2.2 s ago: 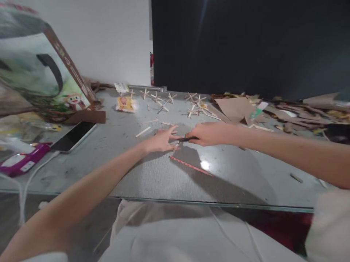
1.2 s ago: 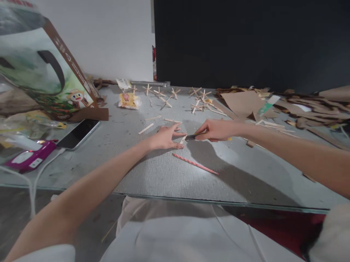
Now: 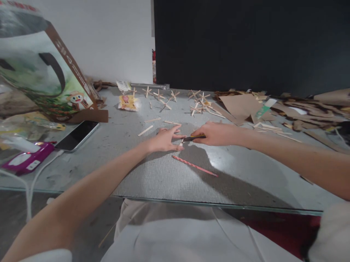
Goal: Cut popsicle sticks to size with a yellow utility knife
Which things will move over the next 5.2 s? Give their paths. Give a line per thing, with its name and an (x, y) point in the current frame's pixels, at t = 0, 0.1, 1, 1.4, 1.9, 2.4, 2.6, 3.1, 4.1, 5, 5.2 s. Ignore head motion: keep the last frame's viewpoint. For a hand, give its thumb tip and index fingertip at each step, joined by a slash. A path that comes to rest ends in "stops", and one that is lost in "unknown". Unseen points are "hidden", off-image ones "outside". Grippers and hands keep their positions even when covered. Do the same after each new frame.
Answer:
yellow and black utility knife: (201, 136) (201, 136) (191, 135) (193, 134) (204, 137) (195, 140) (190, 142) (208, 143) (191, 141) (206, 141) (207, 144)
left hand: (184, 150)/(184, 125) (184, 150)/(184, 125) (189, 150)/(183, 125) (186, 151)/(183, 126) (187, 150)/(182, 125) (187, 149)/(183, 127) (187, 149)/(184, 129) (189, 150)/(185, 129) stops

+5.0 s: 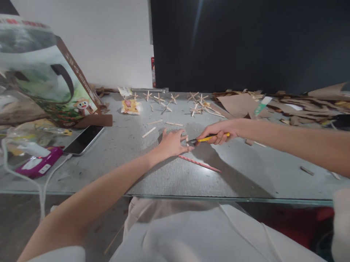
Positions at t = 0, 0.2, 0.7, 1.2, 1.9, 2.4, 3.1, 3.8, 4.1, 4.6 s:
yellow and black utility knife: (208, 138) (209, 141) (207, 128) (199, 136) (196, 138) (203, 131) (209, 128) (215, 123) (215, 124) (209, 130)
wooden popsicle stick: (187, 141) (187, 141) (185, 138) (186, 144) (186, 146) (189, 137) (195, 136) (195, 133) (195, 133) (191, 128)
left hand: (193, 149)/(187, 132) (193, 149)/(187, 131) (191, 148)/(187, 123) (191, 148)/(188, 123) (196, 147)/(187, 119) (199, 141)/(191, 120) (198, 144)/(194, 126) (196, 135)/(195, 136) (198, 134)/(197, 135) (186, 131)/(187, 136)
right hand: (197, 140)/(206, 143) (196, 142)/(203, 145) (194, 133)/(203, 135) (190, 139)/(190, 141) (188, 139)/(187, 141) (191, 131)/(193, 135) (197, 130)/(195, 134) (200, 122)/(202, 129) (200, 122)/(203, 130) (207, 130)/(203, 125)

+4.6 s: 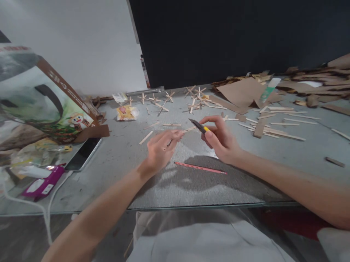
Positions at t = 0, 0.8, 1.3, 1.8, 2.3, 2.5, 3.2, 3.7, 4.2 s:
yellow and black utility knife: (206, 132) (201, 137) (200, 138) (199, 138) (198, 138) (198, 137) (204, 133) (204, 131) (195, 139)
wooden popsicle stick: (186, 131) (181, 121) (180, 121) (180, 121) (184, 119) (184, 118) (182, 131) (186, 150) (186, 154)
left hand: (180, 136)/(183, 141) (170, 136)/(180, 133) (170, 135)/(179, 133) (176, 127)/(177, 132) (180, 124)/(176, 128) (181, 125)/(177, 127) (179, 129)/(178, 133) (182, 147)/(181, 149) (181, 149)/(182, 150)
right hand: (203, 132)/(199, 126) (198, 138)/(189, 133) (197, 139)/(188, 134) (194, 140)/(185, 134) (194, 138)/(185, 133) (194, 138)/(186, 132) (199, 133)/(193, 132) (201, 131)/(198, 133) (190, 144)/(197, 141)

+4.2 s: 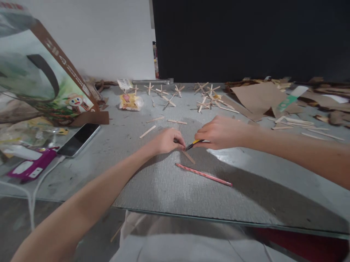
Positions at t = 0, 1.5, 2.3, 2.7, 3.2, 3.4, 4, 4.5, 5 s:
yellow and black utility knife: (200, 141) (198, 140) (198, 141) (197, 141) (189, 144) (187, 145) (186, 147) (187, 148) (194, 139)
wooden popsicle stick: (188, 156) (187, 155) (187, 155) (187, 155) (185, 155) (185, 155) (185, 155) (185, 155) (192, 149)
pink patterned pencil: (203, 175) (203, 175) (203, 175) (203, 175) (203, 175) (203, 175) (203, 175) (203, 175) (210, 222)
left hand: (183, 149)/(184, 150) (183, 148)/(183, 150) (182, 148)/(183, 150) (184, 149)/(183, 150) (182, 124)/(188, 122) (196, 107)/(201, 105) (222, 105)/(210, 124) (221, 110)/(211, 125) (216, 241)/(227, 222)
right hand: (194, 145)/(202, 143) (194, 146)/(201, 143) (194, 145)/(201, 143) (195, 145)/(201, 143) (193, 144)/(201, 141) (192, 141)/(198, 141) (191, 142)/(190, 144) (190, 148)/(193, 146) (197, 144)/(202, 138)

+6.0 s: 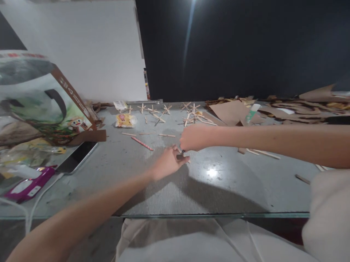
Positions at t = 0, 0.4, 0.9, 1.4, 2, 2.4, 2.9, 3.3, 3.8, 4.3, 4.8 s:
left hand: (190, 157)/(186, 161) (189, 163)/(188, 155) (187, 164)/(187, 151) (187, 163)/(187, 150) (188, 164)/(187, 151) (187, 163)/(188, 152) (188, 163)/(188, 150) (186, 163)/(183, 152) (185, 163)/(184, 149) stops
right hand: (191, 144)/(193, 149) (192, 145)/(195, 149) (198, 147)/(198, 153) (194, 151)/(194, 154) (193, 151)/(195, 153) (196, 148)/(194, 153) (191, 153)/(193, 154) (193, 153)/(194, 155) stops

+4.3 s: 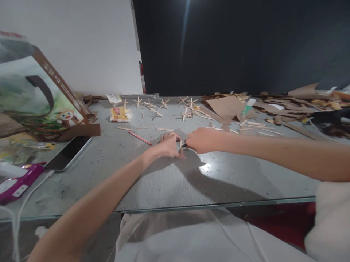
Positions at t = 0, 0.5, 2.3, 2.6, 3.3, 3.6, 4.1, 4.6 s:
yellow and black utility knife: (185, 146) (185, 146) (186, 142) (191, 141) (195, 147) stops
wooden popsicle stick: (181, 147) (180, 147) (181, 141) (180, 141) (175, 136) stops
left hand: (184, 160)/(181, 142) (184, 159)/(181, 142) (183, 152)/(184, 143) (184, 152)/(183, 142) (180, 144)/(177, 126) (182, 144)/(178, 126) (180, 143)/(177, 127) (179, 144)/(178, 127)
right hand: (193, 146)/(194, 147) (193, 147)/(194, 148) (197, 144)/(193, 146) (185, 144)/(195, 149) stops

